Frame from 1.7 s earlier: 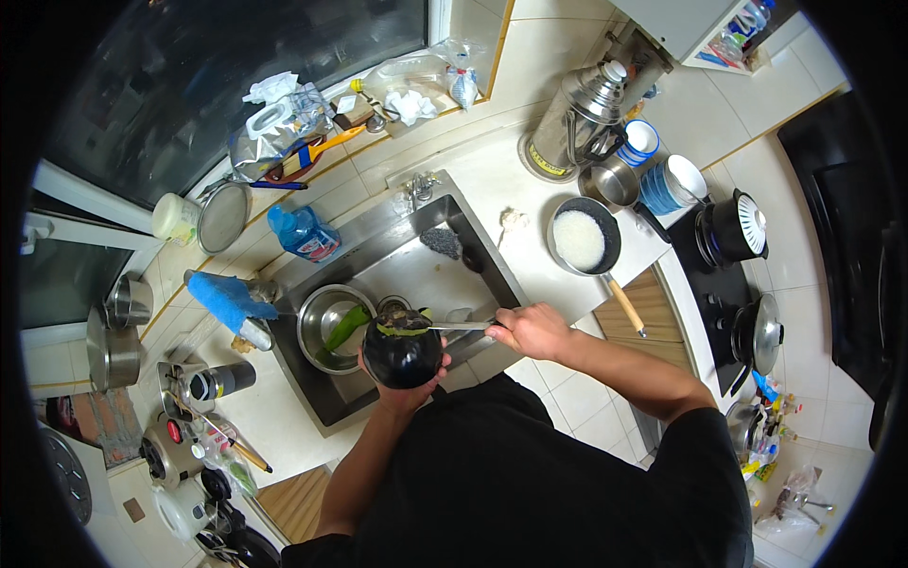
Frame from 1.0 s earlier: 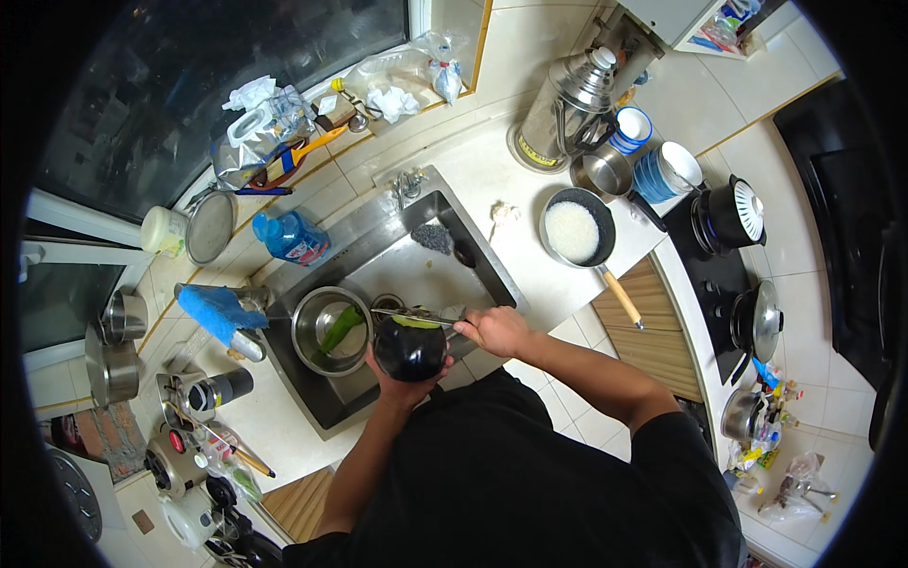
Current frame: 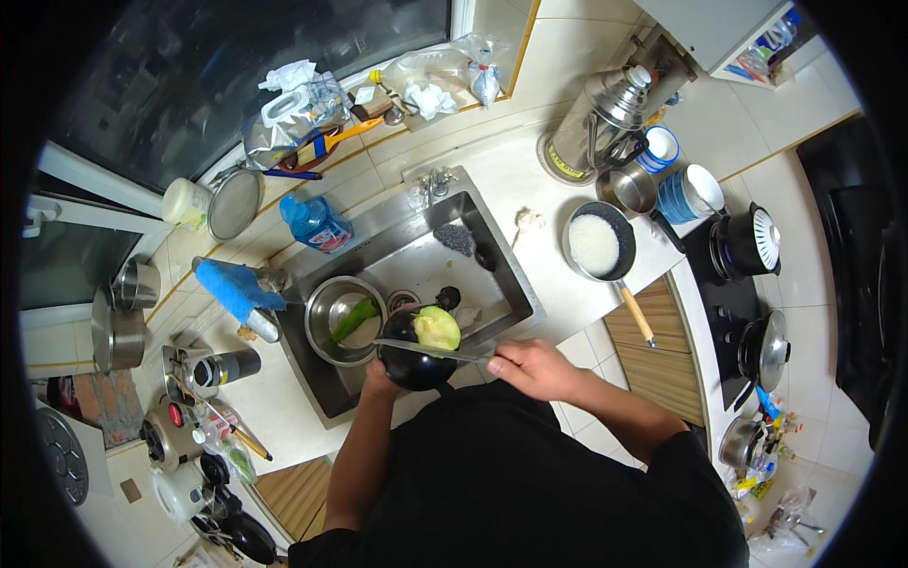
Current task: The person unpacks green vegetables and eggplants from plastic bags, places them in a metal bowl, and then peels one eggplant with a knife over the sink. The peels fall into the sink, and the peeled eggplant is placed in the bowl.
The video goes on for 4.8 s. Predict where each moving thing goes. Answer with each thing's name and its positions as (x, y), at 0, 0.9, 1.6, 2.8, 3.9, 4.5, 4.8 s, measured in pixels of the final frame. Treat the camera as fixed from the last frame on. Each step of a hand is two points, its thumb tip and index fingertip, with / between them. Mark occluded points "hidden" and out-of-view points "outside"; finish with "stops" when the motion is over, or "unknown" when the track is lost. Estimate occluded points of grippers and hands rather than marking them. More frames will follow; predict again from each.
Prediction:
round eggplant: (420, 348) (424, 370) (428, 358) (380, 374) (402, 386) (412, 391) (401, 388)
black-handled kitchen knife: (457, 355) (452, 361) (472, 327) (489, 391) (497, 393) (497, 357) (511, 371)
left hand: (384, 361)/(416, 305) (373, 380)/(422, 336) (426, 389)/(395, 323) (424, 407)/(339, 393) (373, 424)/(370, 337) (345, 389)/(412, 354) (333, 375)/(417, 343)
right hand: (490, 365)/(509, 367) (480, 371)/(501, 373) (488, 335)/(505, 350) (530, 400)/(559, 405) (528, 406)/(558, 399) (528, 369)/(558, 370) (546, 380)/(574, 383)

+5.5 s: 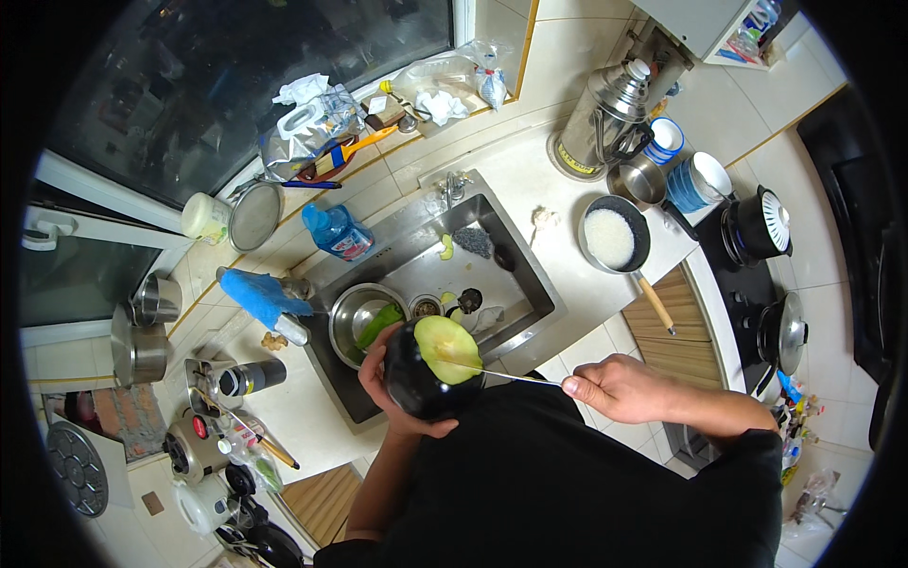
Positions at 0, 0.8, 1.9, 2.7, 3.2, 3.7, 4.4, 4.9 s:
round eggplant: (433, 368) (446, 391) (450, 378) (427, 359) (406, 385) (413, 404) (412, 391) (426, 370)
black-handled kitchen knife: (522, 378) (525, 381) (507, 343) (524, 289) (539, 275) (538, 261) stops
metal vegetable peeler: (406, 106) (406, 106) (406, 106) (406, 106) (406, 106) (414, 115) (552, 288) (551, 276)
left hand: (457, 421)/(376, 346) (413, 430)/(418, 353) (393, 357)/(478, 345) (377, 363)/(424, 334) (361, 403)/(392, 364) (372, 424)/(402, 384) (370, 403)/(404, 367) (382, 379)/(416, 343)
right hand: (568, 382)/(595, 400) (561, 392)/(595, 379) (535, 353)/(561, 347) (529, 308)/(542, 303) (566, 288)/(567, 279) (428, 130)/(432, 123) (572, 289)/(574, 280) (575, 285)/(577, 282)

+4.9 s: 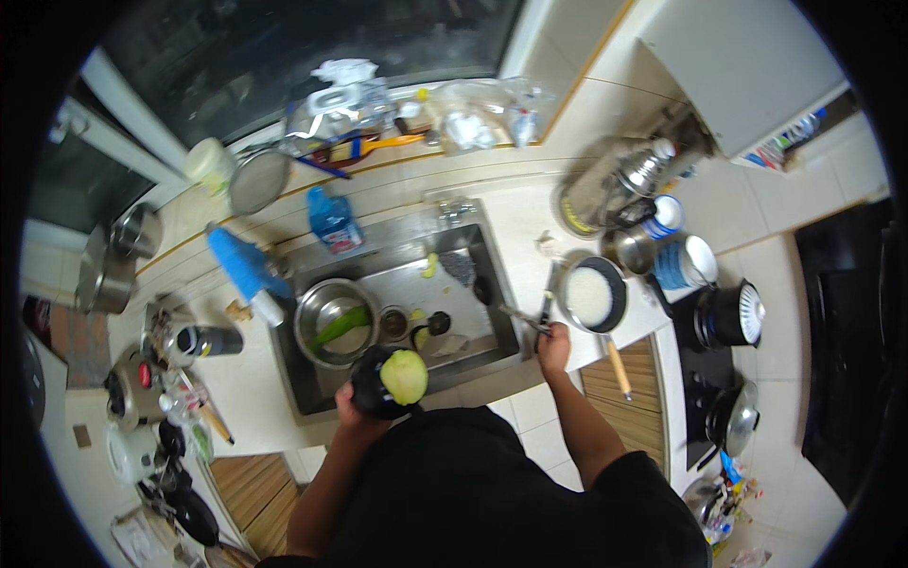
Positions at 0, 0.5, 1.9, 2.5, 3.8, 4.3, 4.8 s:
round eggplant: (389, 382) (390, 368) (404, 376) (403, 382) (412, 365) stops
metal vegetable peeler: (525, 319) (413, 379) (427, 369) (445, 353) (423, 359) (421, 366) (441, 349)
left hand: (344, 380)/(383, 354) (355, 374)/(390, 344) (390, 383)/(396, 349) (391, 381)/(399, 356) (411, 371)/(401, 333) (415, 378)/(400, 333) (419, 394)/(397, 327)
right hand: (545, 333)/(547, 331) (463, 368)/(452, 362) (446, 375)/(457, 380) (449, 347)/(465, 361) (436, 356)/(456, 364) (434, 363)/(454, 371) (450, 346)/(465, 358)

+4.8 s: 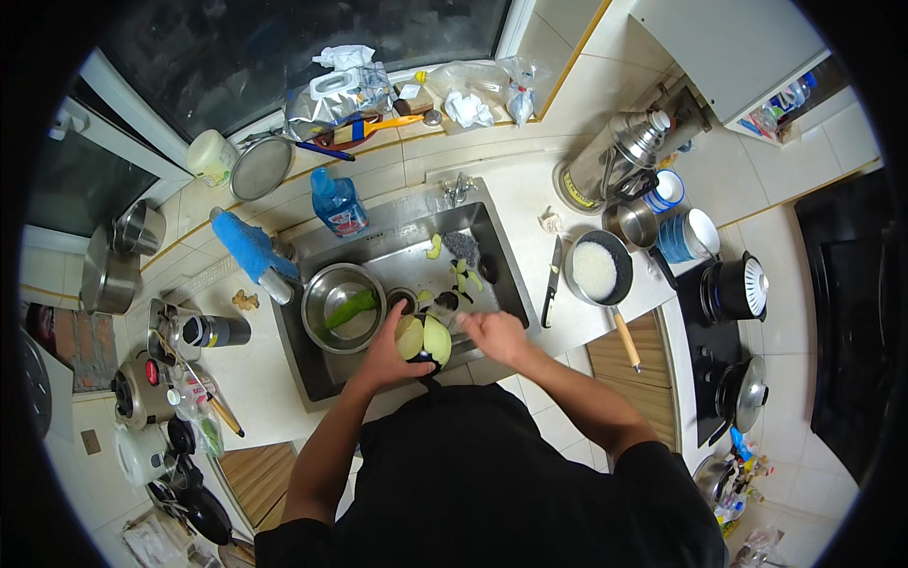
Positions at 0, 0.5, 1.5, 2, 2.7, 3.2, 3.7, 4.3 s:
round eggplant: (423, 345) (432, 343) (408, 343) (409, 352) (411, 357) (407, 364) (405, 349) (400, 355)
metal vegetable peeler: (451, 321) (450, 308) (422, 336) (454, 310) (444, 325) (436, 333) (448, 324) (441, 317)
left hand: (430, 368)/(406, 303) (435, 377)/(422, 300) (385, 343)/(393, 317) (388, 352)/(395, 319) (393, 356)/(401, 320) (384, 359)/(403, 325) (374, 344)/(401, 325) (370, 352)/(399, 329)
right hand: (460, 319)/(475, 332) (459, 310)/(456, 329) (440, 334)/(460, 337) (463, 318)/(473, 334) (459, 331)/(473, 342) (452, 338)/(466, 346) (459, 333)/(468, 347) (454, 327)/(463, 345)

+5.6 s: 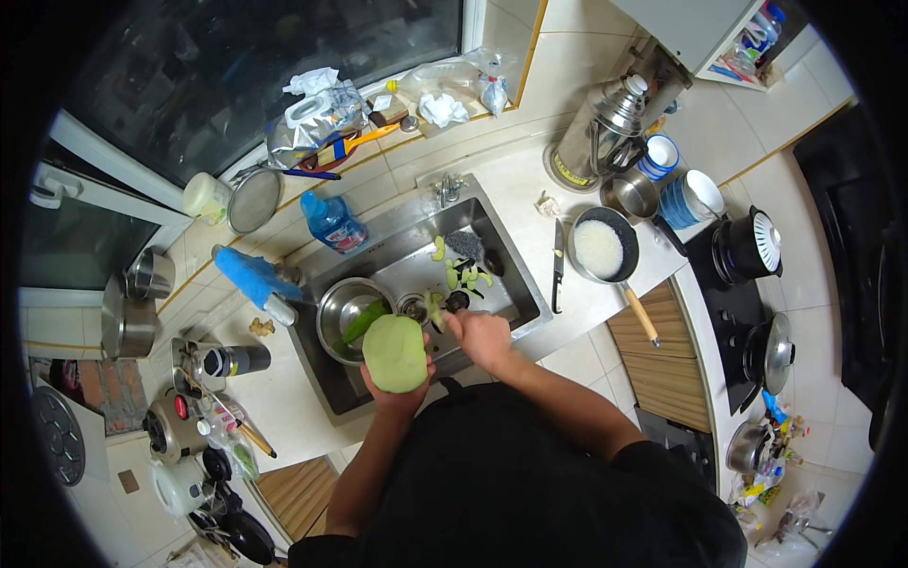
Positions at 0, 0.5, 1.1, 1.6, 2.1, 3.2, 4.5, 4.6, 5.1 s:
round eggplant: (396, 354) (397, 351) (408, 369) (411, 372) (417, 375) (389, 385) (416, 372) (421, 385) (428, 382)
metal vegetable peeler: (437, 311) (418, 331) (420, 338) (433, 350) (435, 357) (413, 343) (437, 345) (448, 324) (455, 322)
left hand: (365, 353)/(402, 326) (371, 358)/(390, 324) (403, 387)/(380, 334) (415, 400)/(397, 366) (419, 409)/(410, 382) (403, 411)/(356, 406) (388, 370)/(402, 340) (395, 377)/(408, 344) (410, 377)/(412, 338)
right hand: (446, 320)/(463, 333) (441, 335)/(450, 350) (441, 334)/(465, 340) (454, 345)/(477, 357) (455, 353)/(477, 364) (434, 347)/(451, 360) (451, 338)/(477, 339) (460, 330)/(479, 336) (468, 321)/(487, 334)

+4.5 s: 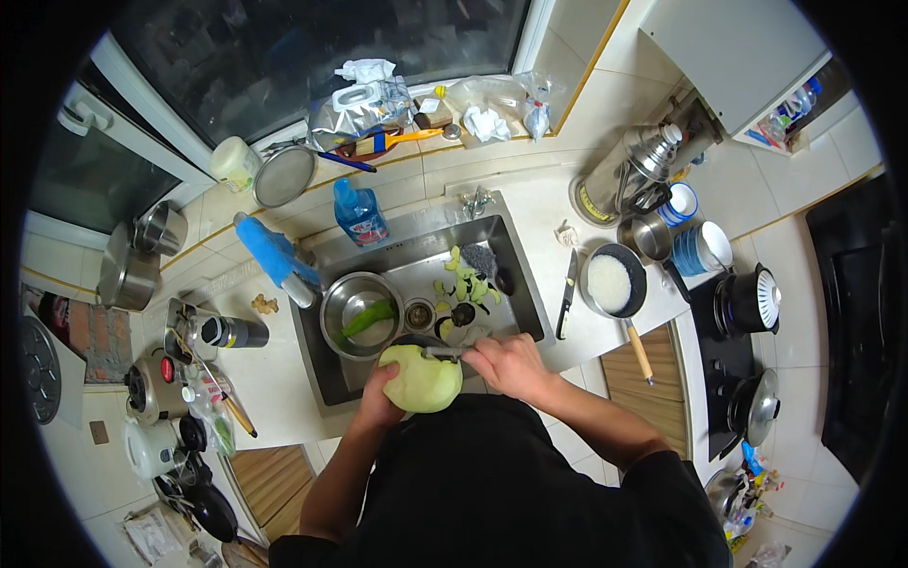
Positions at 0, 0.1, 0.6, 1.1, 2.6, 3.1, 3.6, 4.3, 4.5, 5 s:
round eggplant: (421, 376) (425, 389) (432, 387) (402, 361) (393, 380) (386, 376) (386, 388) (425, 380) (428, 394) (425, 387)
metal vegetable peeler: (447, 352) (458, 334) (466, 333) (430, 346) (425, 377) (411, 366) (434, 357) (438, 369) (458, 338) (459, 339)
left hand: (395, 369)/(412, 342) (402, 378)/(417, 347) (417, 379)/(423, 342) (371, 353)/(400, 336) (342, 364)/(382, 341) (386, 365)/(418, 367) (373, 355)/(404, 341) (414, 375)/(417, 338) (417, 387)/(419, 343) (410, 395)/(413, 346)
right hand: (463, 348)/(486, 352) (470, 341)/(486, 351) (480, 334)/(494, 349) (447, 351)/(460, 362) (450, 373)/(466, 381) (434, 372)/(439, 377) (452, 365)/(467, 378) (461, 367)/(486, 370) (472, 343)/(487, 354) (473, 350)/(483, 369)

